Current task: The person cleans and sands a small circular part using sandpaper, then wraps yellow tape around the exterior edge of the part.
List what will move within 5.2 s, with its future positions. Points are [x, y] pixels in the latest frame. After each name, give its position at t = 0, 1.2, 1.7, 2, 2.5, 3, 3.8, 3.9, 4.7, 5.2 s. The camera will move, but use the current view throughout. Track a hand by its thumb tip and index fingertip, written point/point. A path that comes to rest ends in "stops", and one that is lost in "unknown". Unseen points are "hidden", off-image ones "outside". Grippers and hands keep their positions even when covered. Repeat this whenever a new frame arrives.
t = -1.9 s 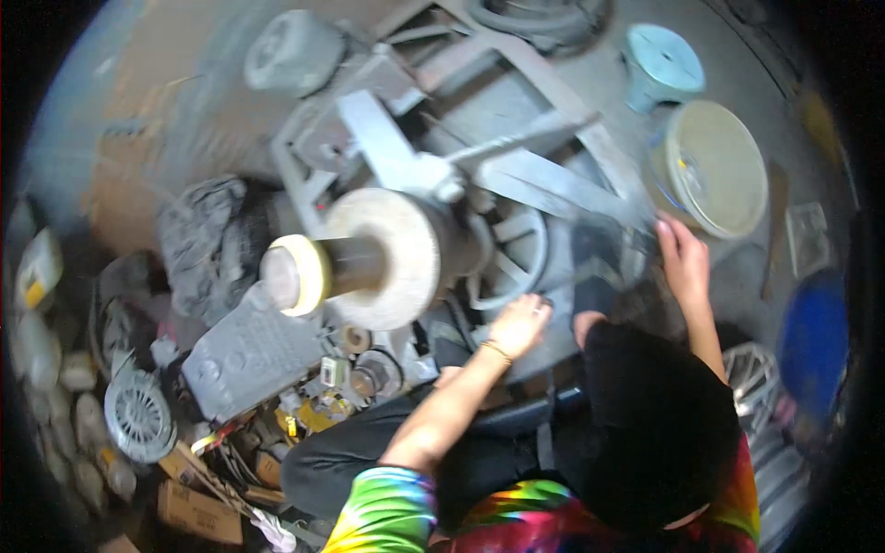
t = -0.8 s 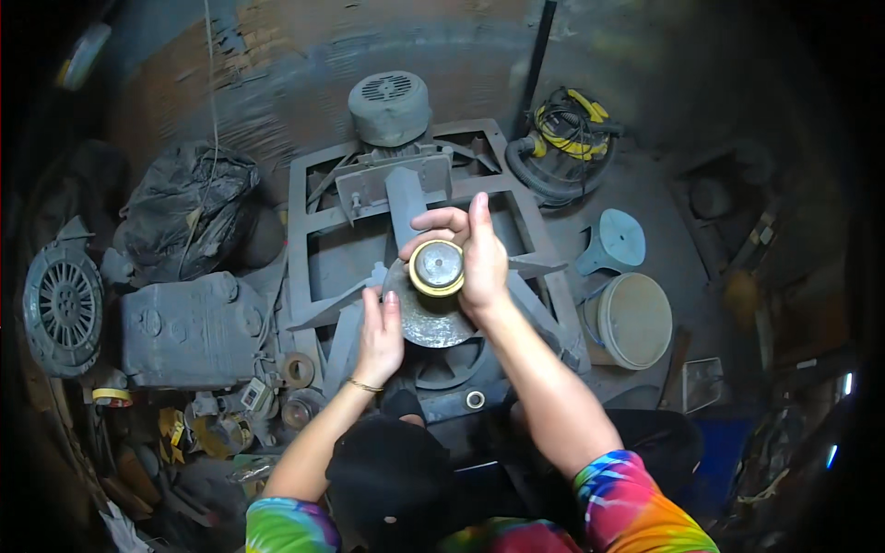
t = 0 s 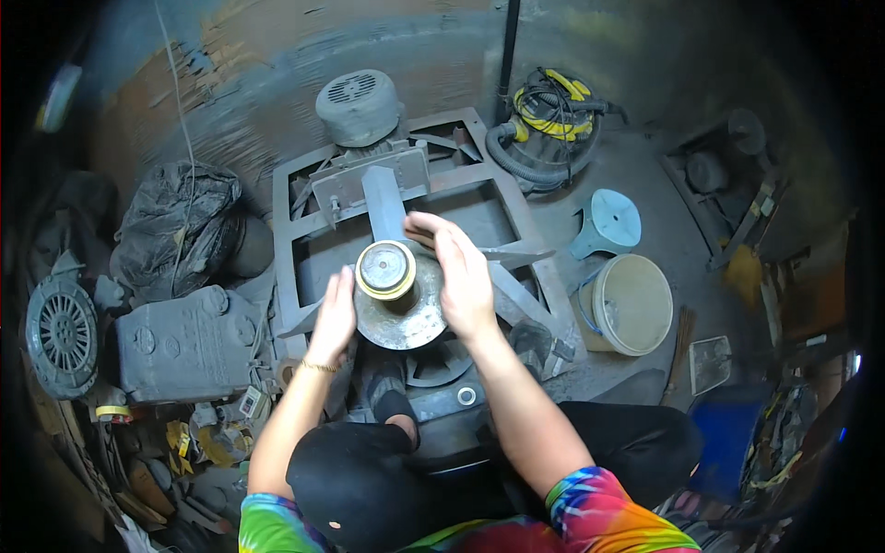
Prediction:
metal spindle with round flange: [396, 290] [421, 294] [436, 285] [440, 279] [433, 283] [427, 285] [431, 285] [426, 284] [403, 292] [403, 292]
thin pale masking tape strip: [386, 293] [429, 294] [440, 283] [443, 279] [450, 276] [442, 280] [479, 217] [459, 201] [541, 236] [327, 349]
left hand: [349, 268]/[360, 267] [369, 307]/[371, 307] [383, 248]/[403, 253] [364, 269]/[380, 269] [367, 293]/[366, 286] [367, 293]/[369, 286] [373, 295]/[373, 290] [371, 295]/[366, 285] [443, 260]/[439, 236] [319, 378]/[310, 371]
right hand: [442, 234]/[417, 219] [428, 298]/[437, 264] [408, 314]/[433, 265] [409, 302]/[435, 251] [435, 290]/[439, 254] [413, 304]/[424, 293] [476, 218]/[478, 223] [449, 184]/[453, 192] [638, 229]/[630, 228] [417, 348]/[414, 322]

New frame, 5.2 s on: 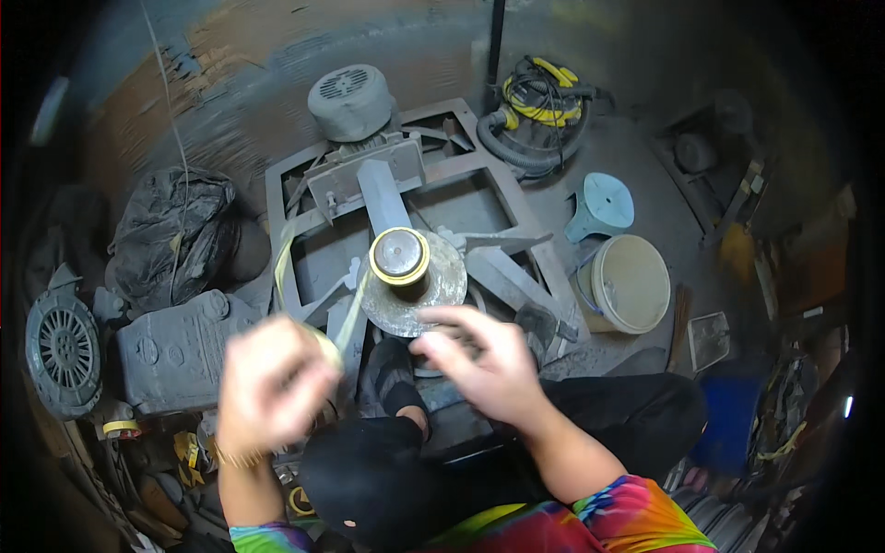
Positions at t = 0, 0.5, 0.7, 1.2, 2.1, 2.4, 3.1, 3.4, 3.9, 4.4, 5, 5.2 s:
thin pale masking tape strip: [329, 346] [452, 178] [362, 138] [336, 148] [420, 322] [457, 482] [463, 328] [468, 308] [508, 276] [411, 302] hidden hidden
left hand: [331, 374]/[320, 368] [356, 275]/[342, 256] [381, 201]/[384, 193] [405, 264]/[362, 168] [368, 194]/[398, 190] [570, 359]/[533, 221] [386, 151]/[432, 211] [408, 202]/[437, 191] [463, 226]/[504, 159] [297, 149]/[395, 128] [398, 299]/[373, 229] [399, 297]/[372, 228]
right hand: [429, 334]/[422, 307] [459, 140]/[458, 153] [348, 65]/[363, 76] [409, 124]/[367, 117] [456, 242]/[381, 223] [553, 196]/[488, 137] [605, 218]/[582, 169] [491, 311]/[455, 235] [581, 250]/[541, 156] [439, 294]/[431, 276] [657, 244]/[657, 239] [676, 247]/[676, 248]

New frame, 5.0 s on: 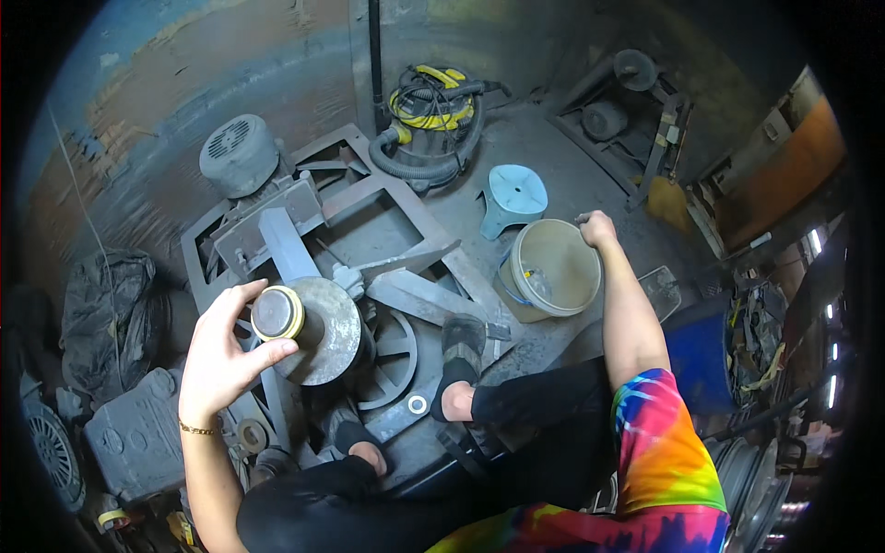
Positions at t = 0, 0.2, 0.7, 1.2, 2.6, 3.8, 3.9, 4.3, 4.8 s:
thick yellow tape band: [279, 314] [266, 317] [284, 311] [279, 315] [281, 316] [280, 302] [279, 297] [255, 316] [238, 368]
left hand: [293, 351]/[261, 288] [294, 349]/[260, 288] [316, 345]/[270, 289] [320, 337]/[272, 293] [303, 344]/[267, 279] [307, 337]/[268, 278] [311, 337]/[272, 274] [270, 340]/[249, 300] [226, 379]/[221, 372]
right hand: [577, 222]/[577, 217] [598, 221]/[599, 220] [430, 197]/[428, 185] [308, 294]/[295, 292] [301, 327]/[315, 336] [329, 254]/[337, 248] [305, 233]/[312, 223] [220, 248]/[217, 237] [283, 320]/[272, 294]

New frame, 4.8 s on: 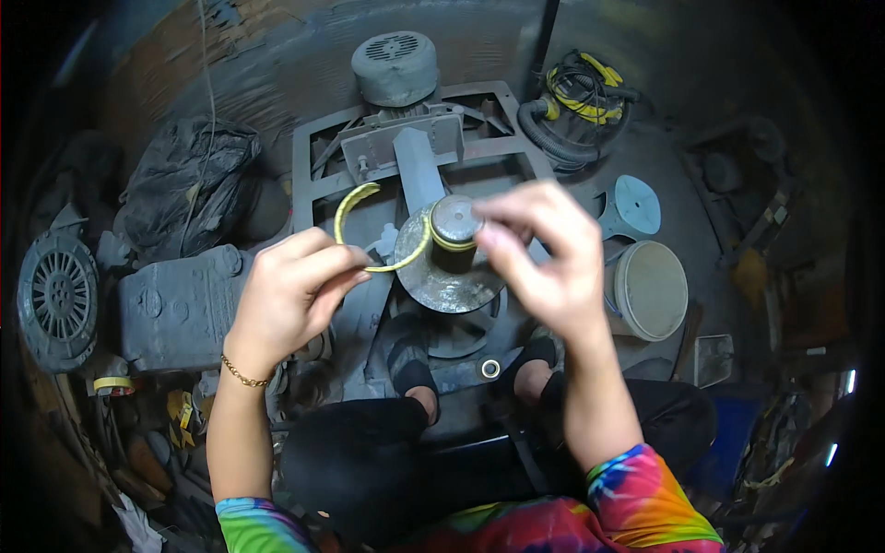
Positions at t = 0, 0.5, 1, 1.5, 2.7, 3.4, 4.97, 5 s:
thick yellow tape band: [386, 264] [419, 288] [427, 251] [427, 248] [456, 227] [447, 227] [417, 215] [419, 217]
left hand: [354, 273]/[354, 263] [398, 295]/[398, 274] [406, 257]/[390, 245] [402, 249]/[387, 238] [418, 233]/[413, 216] [443, 263]/[408, 218] [424, 261]/[379, 223] [426, 263]/[379, 225]
right hand: [473, 231]/[473, 200] [475, 295]/[479, 274] [478, 257]/[486, 252] [476, 251]/[483, 247] [478, 263]/[458, 175] [490, 234]/[483, 209] [453, 164]/[453, 157] [458, 170]/[456, 162]

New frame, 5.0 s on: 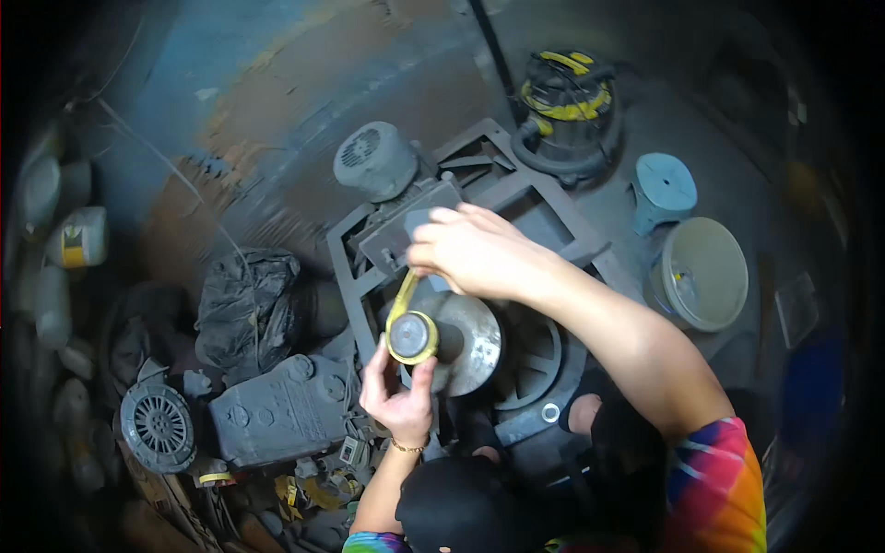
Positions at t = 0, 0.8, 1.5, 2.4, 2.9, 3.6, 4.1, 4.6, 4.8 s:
thick yellow tape band: [408, 324] [428, 353] [419, 345] [434, 327] [432, 326] [436, 325] [429, 328] [422, 342] [419, 346]
left hand: [429, 358]/[382, 336] [460, 388]/[415, 328] [442, 370]/[406, 313] [449, 356]/[416, 294] [457, 348]/[401, 307] [454, 351]/[415, 304] [442, 352]/[394, 305] [440, 367]/[388, 321] [440, 374]/[389, 325]
right hand: [426, 273]/[424, 264] [487, 322]/[474, 314] [466, 365]/[460, 346] [464, 351]/[479, 346] [471, 354]/[479, 343] [474, 376]/[471, 358] [484, 354]/[481, 327] [464, 365]/[394, 316] [451, 366]/[414, 309]

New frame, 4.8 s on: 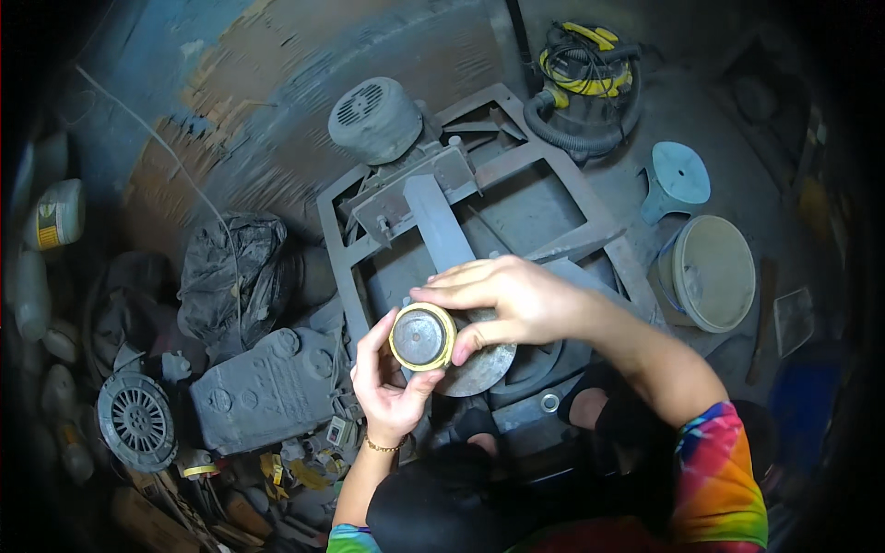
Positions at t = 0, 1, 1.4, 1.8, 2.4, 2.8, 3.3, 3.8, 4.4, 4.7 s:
thick yellow tape band: [422, 337] [431, 325] [433, 326] [442, 319] [445, 317] [445, 316] [441, 316] [432, 318] [436, 317] [442, 316]
left hand: [445, 371]/[386, 310] [437, 381]/[463, 306] [454, 368]/[455, 287] [456, 336]/[413, 295] [459, 335]/[419, 300] [460, 336]/[417, 299] [466, 344]/[427, 303] [462, 344]/[415, 288] [468, 339]/[402, 291] [472, 343]/[399, 300]
right hand: [459, 363]/[417, 293] [460, 377]/[473, 340] [463, 360]/[477, 345] [477, 347]/[484, 346] [487, 344]/[494, 341] [492, 342]/[503, 341] [482, 354]/[481, 352] [462, 375]/[484, 367] [489, 346]/[454, 258] [466, 350]/[426, 272]

